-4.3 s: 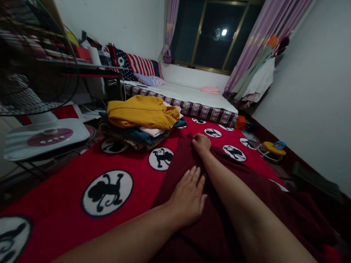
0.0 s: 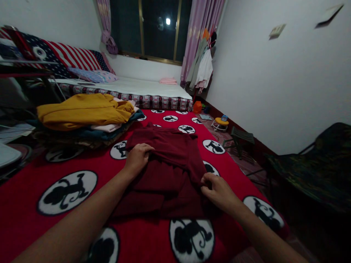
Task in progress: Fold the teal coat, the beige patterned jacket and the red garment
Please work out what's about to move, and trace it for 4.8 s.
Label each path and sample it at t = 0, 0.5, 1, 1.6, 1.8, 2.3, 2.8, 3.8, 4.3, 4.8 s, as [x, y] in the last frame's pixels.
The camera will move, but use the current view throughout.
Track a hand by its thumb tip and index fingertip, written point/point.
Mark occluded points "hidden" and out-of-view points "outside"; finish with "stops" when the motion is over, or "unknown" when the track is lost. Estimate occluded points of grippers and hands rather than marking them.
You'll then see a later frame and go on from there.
left hand: [149, 152]/[156, 151] [139, 125]/[146, 123] [161, 144]/[165, 143] [180, 159]/[173, 154] [159, 139]/[159, 136] [149, 137]/[148, 139] [125, 133]/[127, 135] [177, 156]/[174, 159] [163, 144]/[161, 139] [163, 146]/[162, 140]
right hand: [205, 187]/[203, 187] [191, 176]/[192, 177] [164, 195]/[158, 190] [194, 136]/[194, 137] [187, 135]/[190, 137] [188, 135]/[178, 135] [184, 133]/[183, 134] [189, 130]/[188, 130] [181, 136]/[179, 136] [176, 140]/[172, 140]

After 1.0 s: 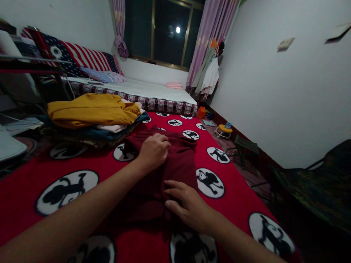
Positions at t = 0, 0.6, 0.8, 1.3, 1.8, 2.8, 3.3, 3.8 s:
dark red sweatshirt: [162, 178] [169, 180] [168, 177] [167, 176] [165, 176] [166, 181] [166, 178] [166, 182]
left hand: [165, 149]/[169, 148] [183, 166]/[177, 160] [163, 143]/[163, 140] [154, 141]/[152, 143] [129, 134]/[131, 137] [181, 162]/[177, 166] [167, 149]/[164, 143] [166, 150]/[166, 145]
right hand: [166, 205]/[160, 198] [198, 143]/[198, 143] [191, 141]/[194, 143] [192, 141]/[182, 140] [188, 139]/[187, 140] [194, 136]/[192, 136] [185, 141]/[183, 141] [180, 145]/[176, 145]

